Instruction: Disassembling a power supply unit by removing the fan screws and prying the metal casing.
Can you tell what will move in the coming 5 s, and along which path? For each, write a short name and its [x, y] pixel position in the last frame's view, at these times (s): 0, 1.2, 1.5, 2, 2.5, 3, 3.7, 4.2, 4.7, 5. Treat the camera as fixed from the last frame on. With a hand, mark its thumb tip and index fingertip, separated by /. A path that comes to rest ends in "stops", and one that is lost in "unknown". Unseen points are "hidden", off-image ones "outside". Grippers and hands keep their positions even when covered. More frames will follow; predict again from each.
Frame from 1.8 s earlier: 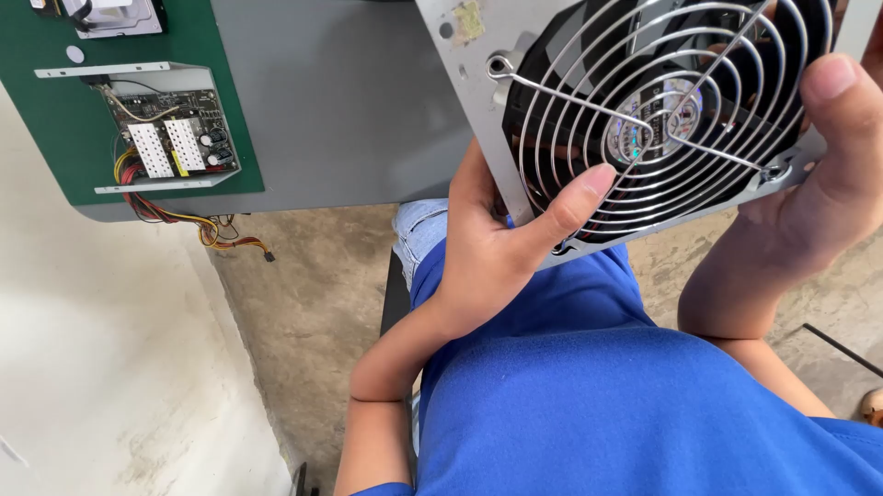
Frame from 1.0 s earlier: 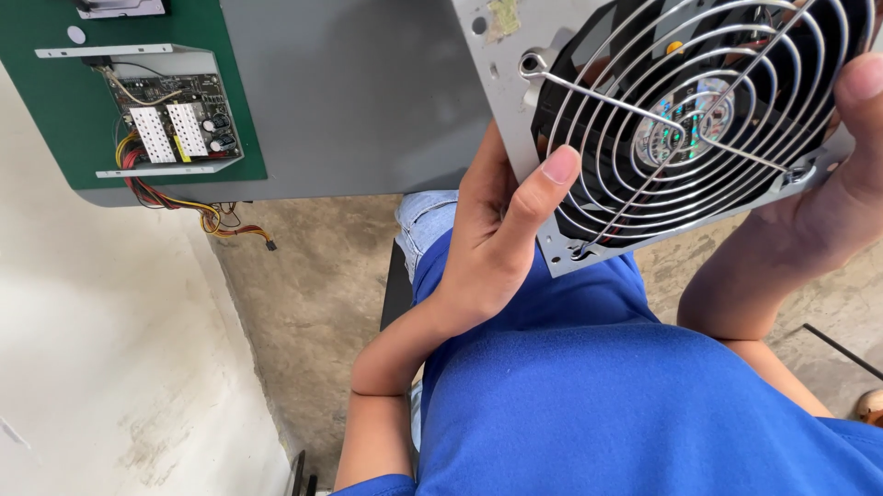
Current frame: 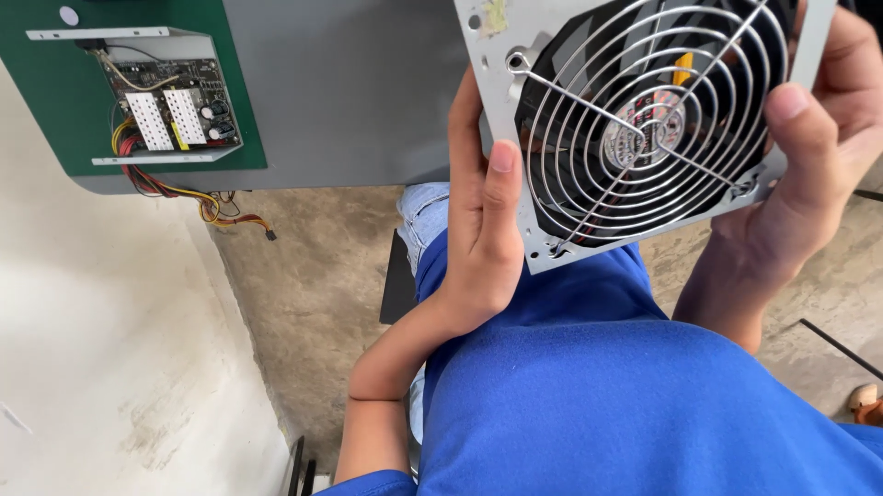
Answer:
grey metal power supply cover with fan and grille: [642, 117] [572, 153] [572, 154] [576, 154] [579, 152] [577, 153] [577, 154] [578, 155] [559, 162] [563, 164]
left hand: [502, 152]/[483, 65] [524, 178]/[475, 122] [525, 179]/[474, 123] [522, 178]/[471, 116] [483, 179]/[472, 122] [477, 175]/[477, 123] [474, 172]/[473, 117] [477, 175]/[473, 118] [459, 176]/[459, 128] [465, 177]/[467, 128]
right hand: [786, 93]/[794, 19] [664, 152]/[681, 106] [663, 155]/[680, 106] [676, 160]/[682, 109] [678, 162]/[682, 109] [677, 163]/[682, 112] [675, 166]/[680, 115] [681, 168]/[688, 114] [685, 135]/[647, 150] [696, 142]/[643, 145]

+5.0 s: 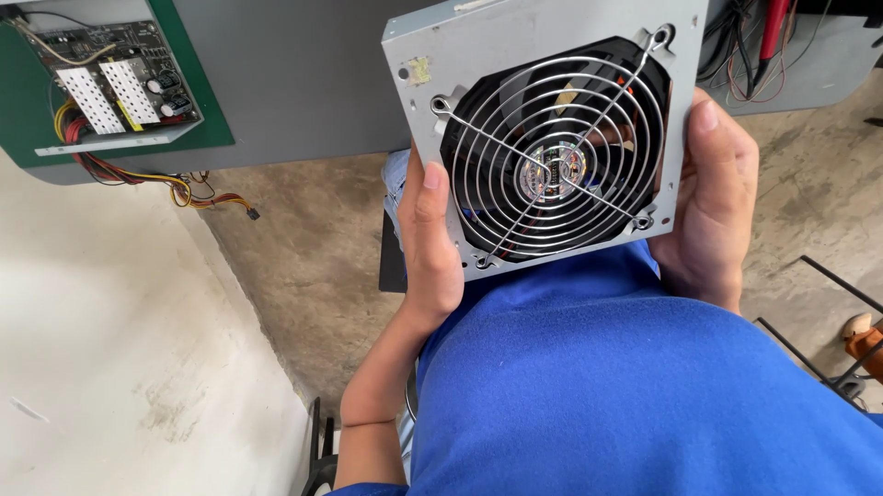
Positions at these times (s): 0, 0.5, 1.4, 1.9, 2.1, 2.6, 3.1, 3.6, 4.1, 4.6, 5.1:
left hand: [432, 166]/[434, 101] [430, 167]/[435, 105] [422, 170]/[425, 107] [433, 174]/[435, 113] [431, 176]/[430, 114] [431, 175]/[419, 109] [423, 174]/[409, 108] [422, 173]/[405, 106] [423, 174]/[412, 108] [483, 183]/[426, 107] [483, 188]/[429, 108]
right hand: [704, 108]/[640, 111] [691, 115]/[638, 104] [703, 135]/[620, 109] [707, 128]/[622, 109] [704, 125]/[619, 107] [704, 127]/[619, 104] [695, 125]/[610, 101] [690, 138]/[611, 95] [691, 141]/[614, 100] [674, 156]/[616, 108] [678, 155]/[614, 104]

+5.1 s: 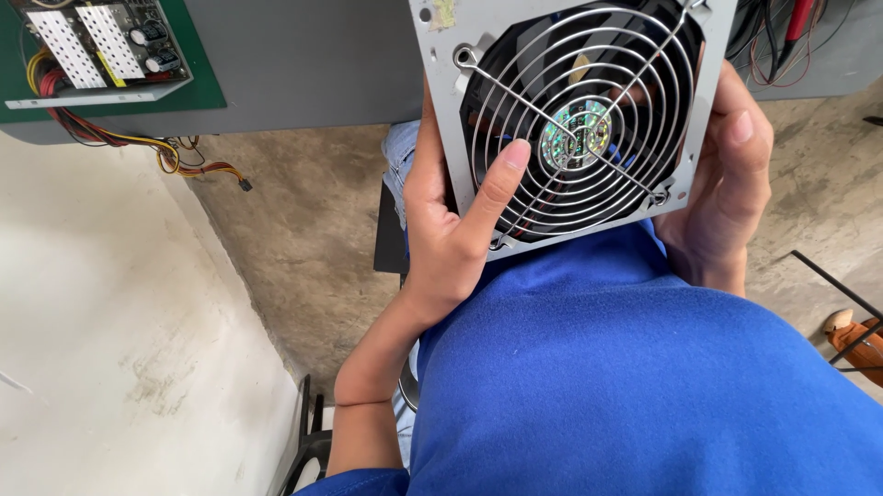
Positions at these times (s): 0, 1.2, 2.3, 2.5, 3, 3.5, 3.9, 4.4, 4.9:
grey metal power supply cover with fan and grille: [574, 116] [593, 102] [604, 97] [601, 98] [577, 124] [575, 114] [570, 120] [561, 123] [563, 117]
left hand: [515, 149]/[455, 56] [525, 130]/[448, 31] [533, 123]/[458, 20] [534, 124]/[479, 31] [526, 148]/[501, 98] [528, 141]/[509, 91] [523, 143]/[512, 105] [513, 140]/[496, 110] [515, 133]/[496, 93]
right hand: [739, 117]/[659, 63] [840, 29]/[820, 9] [567, 247]/[548, 248] [556, 233]/[623, 220] [539, 239]/[584, 213] [560, 241]/[599, 224] [542, 249]/[526, 231] [536, 265]/[545, 218] [545, 234]/[558, 218]

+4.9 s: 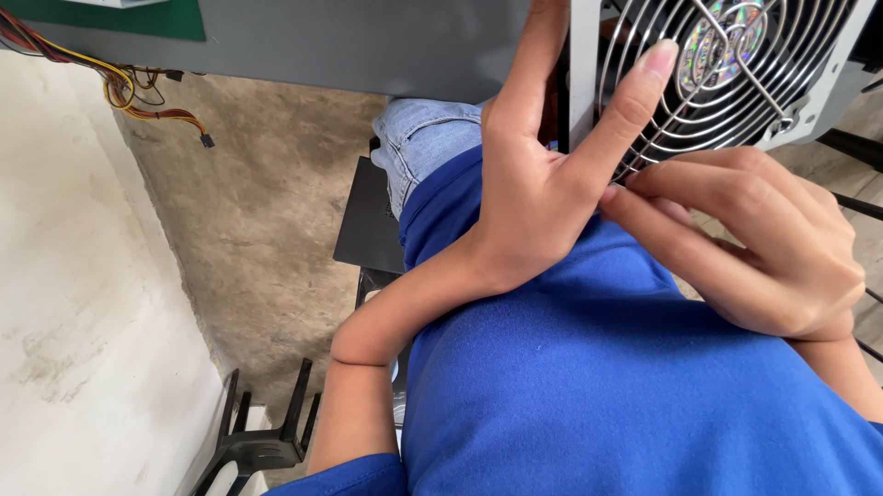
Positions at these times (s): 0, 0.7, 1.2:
grey metal power supply cover with fan and grille: [717, 45] [695, 39] [685, 26]
left hand: [657, 59]/[631, 16] [636, 47]/[601, 1] [617, 52]/outside
right hand: [618, 199]/[641, 181] [615, 175]/[619, 172] [619, 179]/[596, 184]

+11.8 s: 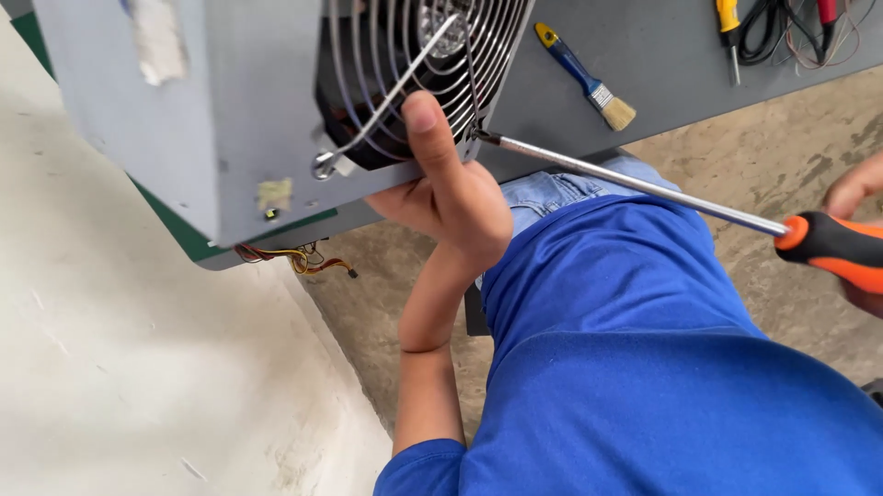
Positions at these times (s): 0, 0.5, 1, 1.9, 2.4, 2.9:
grey metal power supply cover with fan and grille: [310, 76] [252, 151] [228, 97] [228, 83] [230, 45] [337, 63]
orange and black screwdriver: hidden hidden [713, 266] [707, 256] [723, 284] hidden
small silver screw: hidden hidden [445, 117] [455, 130] [448, 111] [497, 140]
left hand: [414, 106]/[334, 82] [402, 156]/[283, 180] [391, 139]/[343, 116] [362, 170]/[274, 126] [300, 142]/[223, 109] [392, 120]/[334, 105]

